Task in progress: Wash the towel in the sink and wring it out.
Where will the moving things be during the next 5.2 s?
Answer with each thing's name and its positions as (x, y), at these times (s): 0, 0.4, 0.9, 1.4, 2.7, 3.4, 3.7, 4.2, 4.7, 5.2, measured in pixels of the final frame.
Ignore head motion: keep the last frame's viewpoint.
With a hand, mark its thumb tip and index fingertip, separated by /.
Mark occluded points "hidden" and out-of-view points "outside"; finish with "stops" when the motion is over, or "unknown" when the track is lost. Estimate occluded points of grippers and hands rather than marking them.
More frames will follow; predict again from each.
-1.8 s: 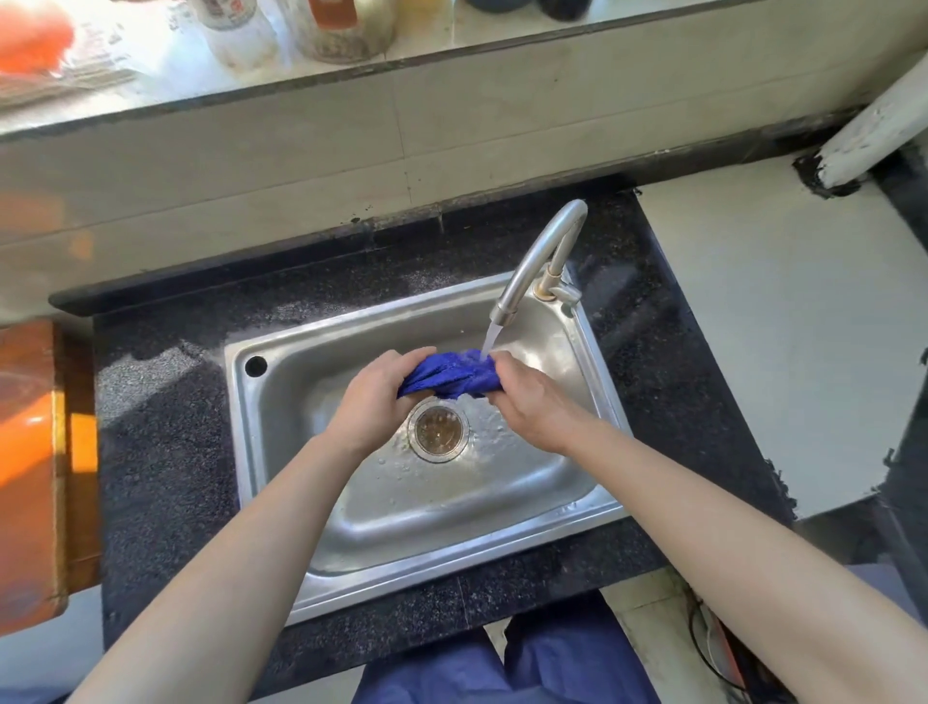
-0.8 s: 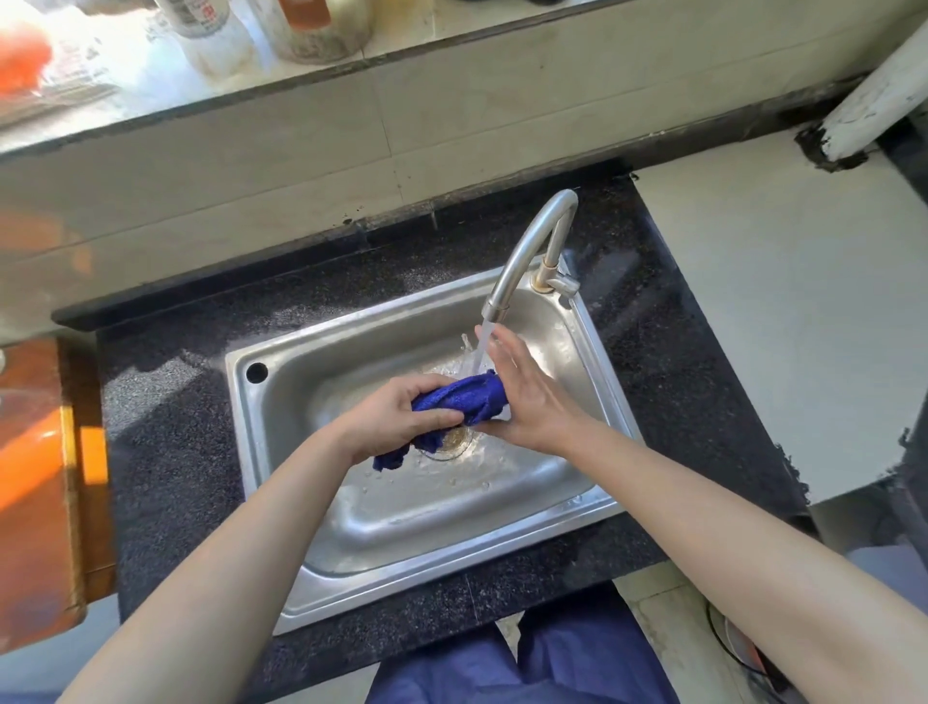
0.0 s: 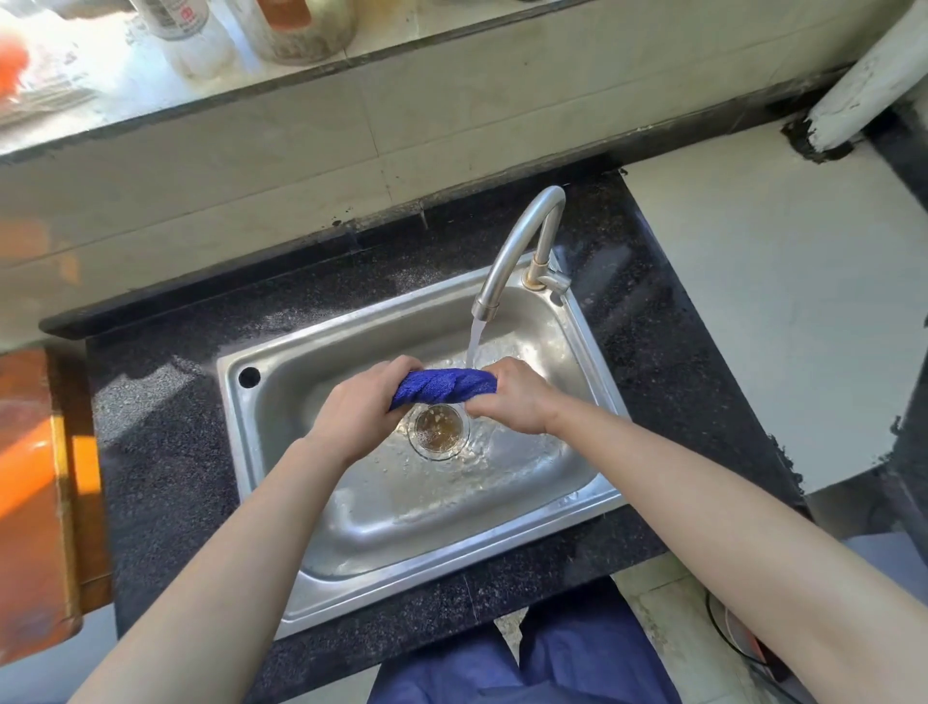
blue towel: (444, 386) (435, 378) (445, 384) (453, 385) (434, 373) (451, 377) (453, 376) (424, 397) (426, 410) (432, 417)
left hand: (412, 397)/(420, 371) (436, 374)/(433, 365) (431, 343)/(433, 382) (435, 341)/(438, 360) (419, 358)/(412, 350) (439, 329)/(429, 377) (429, 328)/(422, 378) (402, 362)/(401, 400) (400, 375)/(411, 405) (433, 383)/(424, 398)
right hand: (471, 411)/(491, 407) (459, 362)/(452, 358) (453, 357)/(454, 368) (459, 359)/(461, 381) (446, 374)/(473, 371) (445, 402)/(462, 376) (454, 403)/(469, 392) (533, 313)/(555, 279) (565, 268)/(577, 253) (439, 434)/(433, 368)

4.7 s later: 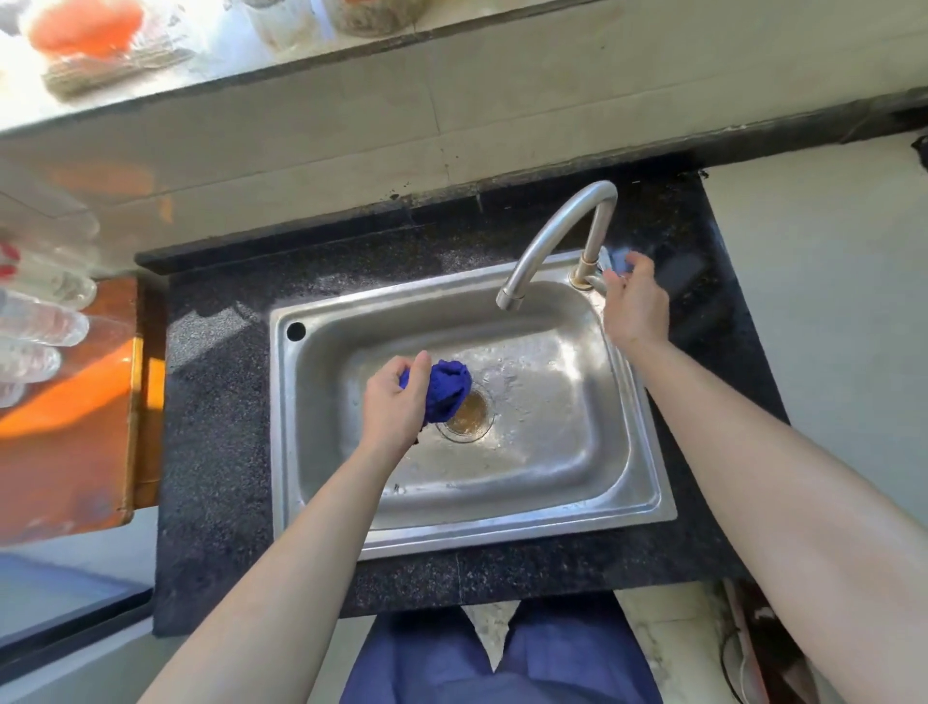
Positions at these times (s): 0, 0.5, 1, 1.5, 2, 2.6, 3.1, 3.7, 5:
blue towel: (442, 390) (446, 398) (421, 402) (414, 418) (419, 412) (397, 416) (405, 382) (382, 411) (388, 364)
left hand: (424, 352)/(429, 383) (449, 364)/(440, 378) (398, 348)/(417, 366) (396, 353)/(371, 407) (416, 374)/(397, 400) (392, 438)/(400, 395) (394, 398)/(405, 372) (367, 406)/(367, 406) (370, 379)/(378, 344)
right hand: (612, 270)/(630, 257) (452, 416)/(457, 351) (455, 376)/(443, 388) (433, 389)/(441, 413) (442, 391)/(456, 380) (440, 415)/(419, 377) (423, 399)/(455, 403) (419, 418)/(421, 362) (420, 402)/(422, 319)

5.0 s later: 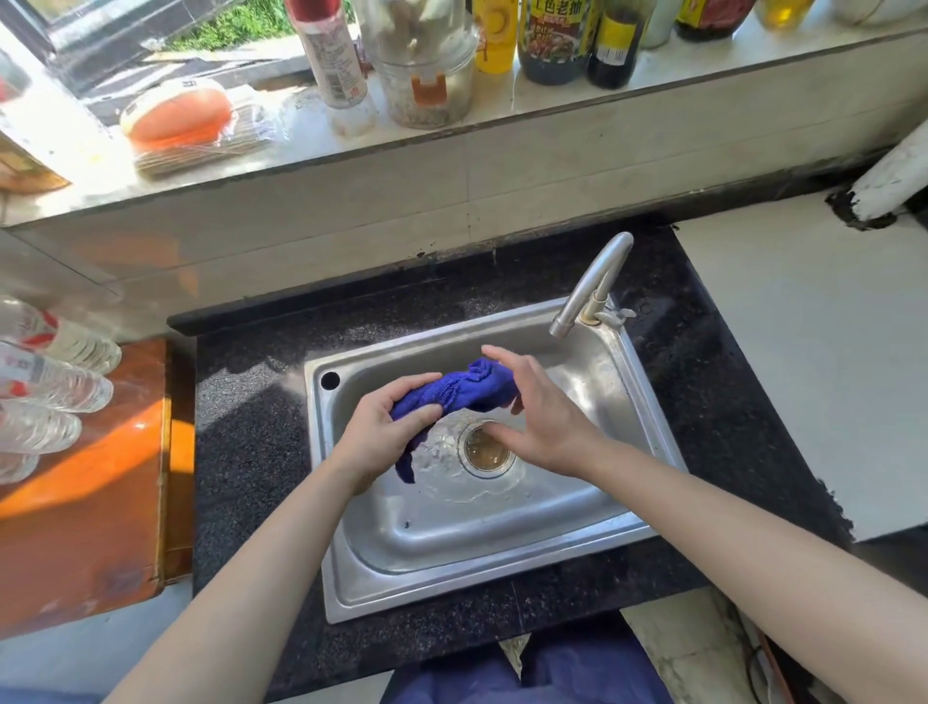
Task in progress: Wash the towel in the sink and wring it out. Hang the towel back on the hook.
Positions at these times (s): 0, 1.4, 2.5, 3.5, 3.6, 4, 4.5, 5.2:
blue towel: (454, 393) (446, 413) (450, 412) (446, 413) (452, 413) (475, 404) (503, 412) (445, 476)
left hand: (438, 408)/(444, 376) (439, 420)/(443, 396) (424, 422)/(414, 410) (425, 421)/(420, 408) (430, 422)/(423, 410) (455, 409)/(436, 421) (481, 414)/(474, 414) (403, 485)/(367, 437)
right hand: (483, 426)/(484, 351) (487, 404)/(474, 373) (459, 400)/(491, 430) (458, 417)/(498, 417) (462, 417)/(506, 431) (494, 398)/(535, 426) (534, 422)/(539, 406) (488, 471)/(499, 450)

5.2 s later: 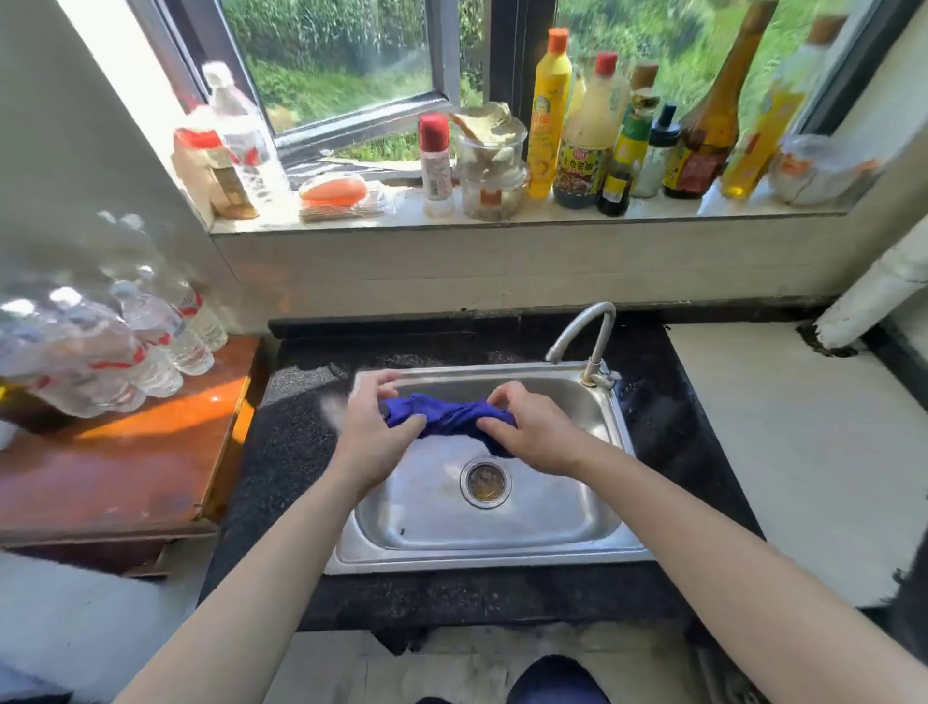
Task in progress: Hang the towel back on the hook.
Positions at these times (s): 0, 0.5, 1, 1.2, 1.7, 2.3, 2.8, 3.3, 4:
blue towel: (450, 418) (417, 435) (373, 509) (310, 549) outside hidden hidden hidden hidden
left hand: (420, 417)/(405, 378) (334, 429)/(323, 414) (275, 586)/(230, 540) (214, 661)/(110, 622) outside unknown
right hand: (479, 418)/(490, 411) (454, 415)/(442, 417) (280, 464)/(284, 471) (172, 558)/(179, 569) outside unknown

